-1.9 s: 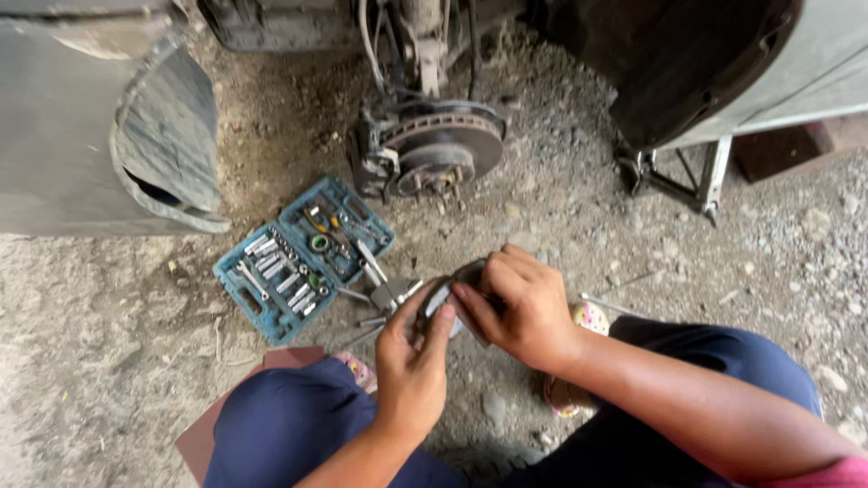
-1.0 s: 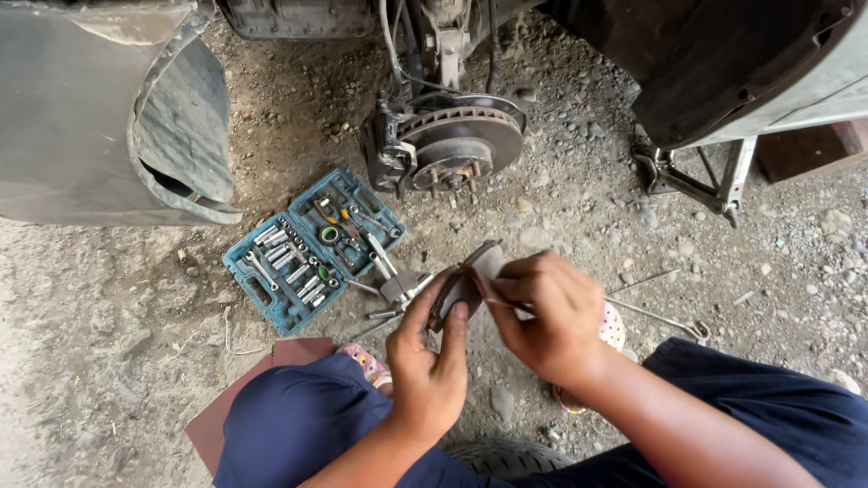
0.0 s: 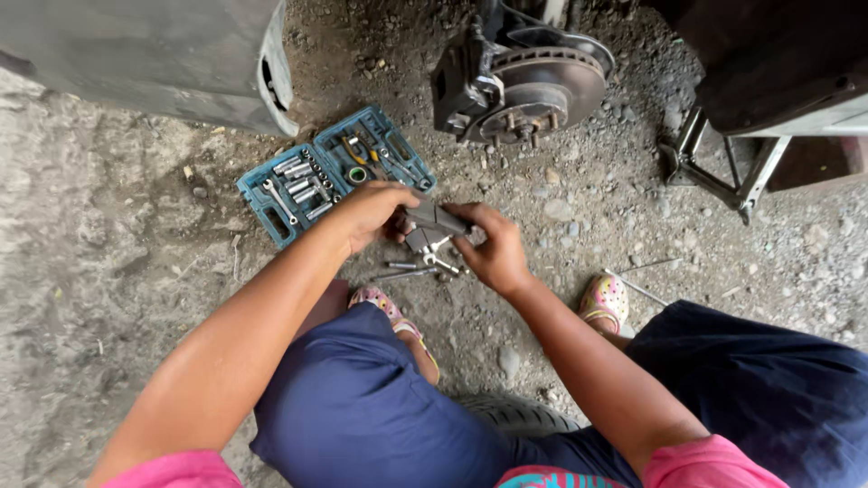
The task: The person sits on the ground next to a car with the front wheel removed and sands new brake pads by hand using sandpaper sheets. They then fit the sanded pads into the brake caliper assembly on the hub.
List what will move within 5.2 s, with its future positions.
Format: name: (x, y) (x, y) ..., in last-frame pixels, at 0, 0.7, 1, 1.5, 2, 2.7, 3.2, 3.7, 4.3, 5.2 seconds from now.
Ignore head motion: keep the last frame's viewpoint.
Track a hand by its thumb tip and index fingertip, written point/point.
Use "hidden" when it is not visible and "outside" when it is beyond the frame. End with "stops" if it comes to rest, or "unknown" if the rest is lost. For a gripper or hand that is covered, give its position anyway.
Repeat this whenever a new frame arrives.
grey brake pad: (435, 217) (450, 160) (448, 161) (433, 193) (487, 222) (517, 208) (543, 199) (546, 200) (558, 197) (571, 207)
left hand: (417, 198)/(424, 203) (444, 158)/(435, 150) (447, 155)/(438, 149) (441, 180)/(436, 179) (490, 209)/(488, 204) (503, 208)/(513, 178) (539, 207)/(537, 159) (557, 209)/(557, 155) (560, 216)/(566, 154) (576, 238)/(591, 154)
right hand: (449, 231)/(448, 199) (441, 179)/(435, 175) (464, 193)/(452, 191) (494, 303)/(501, 303) (501, 224)/(498, 221) (537, 223)/(532, 211) (544, 237)/(551, 211) (563, 237)/(543, 200) (569, 243)/(554, 197) (573, 267)/(577, 199)

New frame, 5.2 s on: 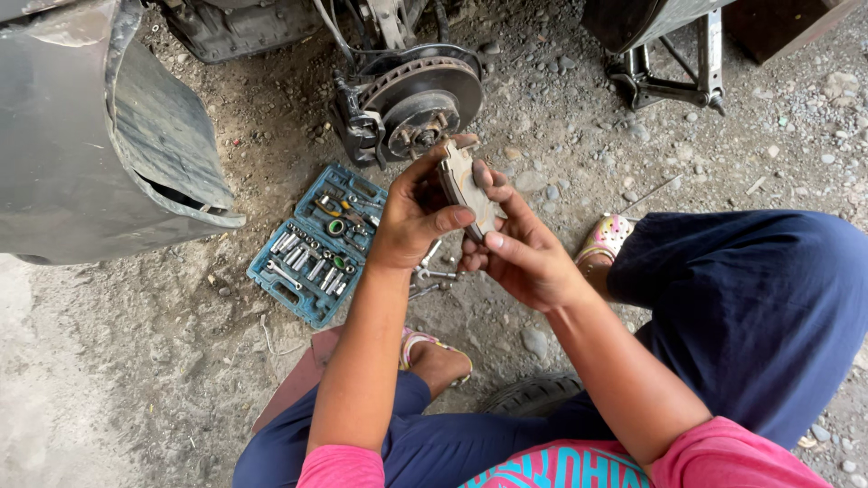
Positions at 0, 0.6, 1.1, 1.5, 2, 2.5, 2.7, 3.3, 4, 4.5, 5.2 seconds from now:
grey brake pad: (468, 190) (471, 179) (426, 199) (378, 185) (394, 157) (351, 184) (350, 188) (358, 219) (418, 208) (453, 207) (450, 211)
left hand: (469, 216)/(465, 138) (466, 194)/(468, 141) (421, 190)/(416, 182) (375, 174)/(365, 163) (389, 156)/(381, 142) (341, 174)/(338, 167) (340, 181)/(338, 176) (347, 207)/(348, 201) (412, 191)/(417, 187) (373, 111)/(377, 122) (371, 120)/(356, 130)
right hand: (493, 239)/(482, 178) (487, 225)/(482, 179) (423, 221)/(425, 175) (442, 241)/(443, 219) (441, 248)/(440, 233) (449, 237)/(443, 235) (407, 198)/(406, 185) (380, 168)/(391, 138) (413, 194)/(414, 195) (452, 188)/(455, 190) (451, 194)/(455, 195)

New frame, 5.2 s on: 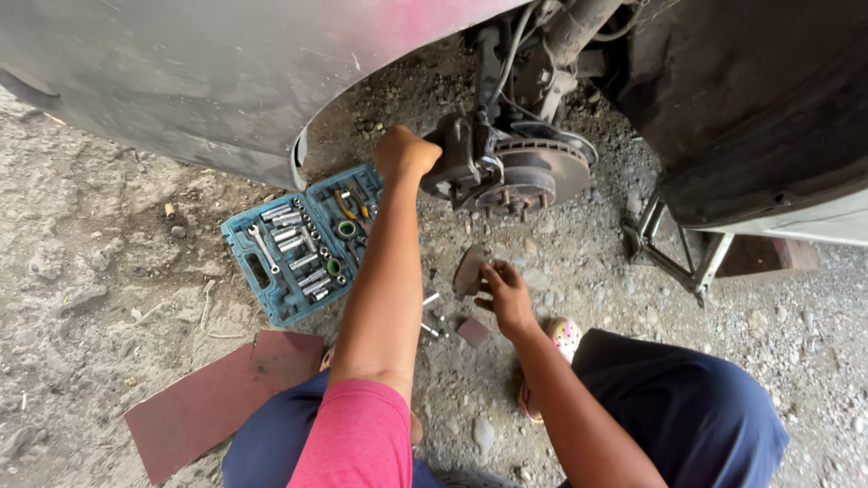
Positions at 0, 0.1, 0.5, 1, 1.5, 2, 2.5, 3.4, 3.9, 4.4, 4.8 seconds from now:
grey brake pad: (469, 271) (466, 272) (464, 265) (477, 247) (522, 252) (522, 259) (528, 268) (522, 270) (469, 259) (481, 163) (467, 150)
dark metal brake caliper: (453, 155) (453, 157) (453, 157) (445, 156) (428, 139) (499, 100) (510, 102) (515, 96) (512, 107) (510, 116) (514, 117)
left hand: (439, 150)/(416, 149) (444, 153)/(417, 159) (439, 153)/(396, 138) (427, 151)/(416, 161) (391, 99)/(373, 118) (509, 42)/(483, 91) (498, 37)/(487, 45) (506, 70)/(493, 67) unknown
right hand: (481, 257)/(480, 259) (478, 258)/(476, 258) (475, 252)/(472, 252) (495, 241)/(491, 237) (524, 242)/(513, 229) (525, 246)/(507, 238) (534, 252)/(508, 246) (549, 247)/(499, 247) (485, 240)/(461, 236) (460, 176)/(497, 161) (445, 162)/(480, 135)

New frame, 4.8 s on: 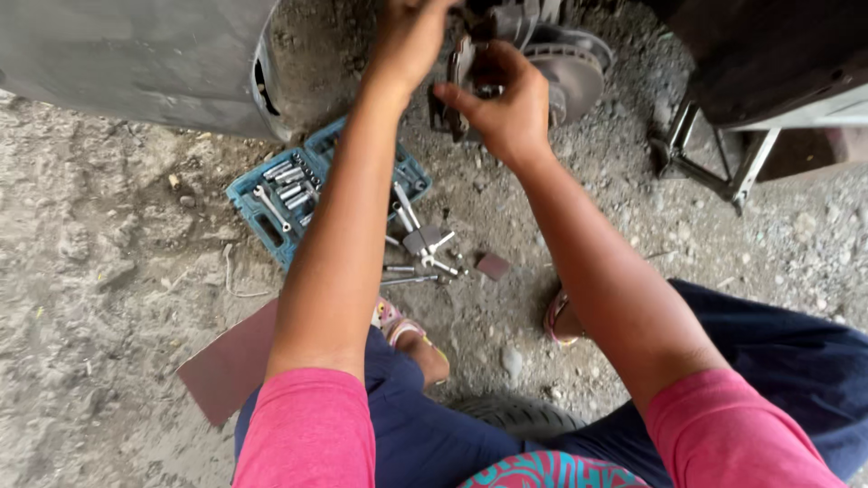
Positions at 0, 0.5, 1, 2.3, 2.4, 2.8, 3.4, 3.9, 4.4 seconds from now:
grey brake pad: (461, 70) (454, 60) (441, 110) (445, 104) (444, 103) (428, 143) (415, 93) (423, 68) (462, 62)
dark metal brake caliper: (509, 19) (509, 19) (509, 19) (509, 19) (509, 19) (509, 19) (502, 0) outside outside
left hand: outside (446, 96)/(441, 86) (436, 129)/(427, 112) (439, 113)/(432, 96) (436, 115)/(428, 98) (425, 138)/(418, 136) (433, 104)/(419, 80) (418, 45)/(435, 54) (447, 32)/(463, 28)
right hand: (437, 88)/(474, 50) (437, 70)/(476, 43) (490, 51)/(487, 58) (480, 54)/(475, 48) (480, 56)/(474, 47) (476, 52)/(470, 45) (500, 64)/(503, 49) (525, 76)/(526, 57) (500, 7)/(537, 3)

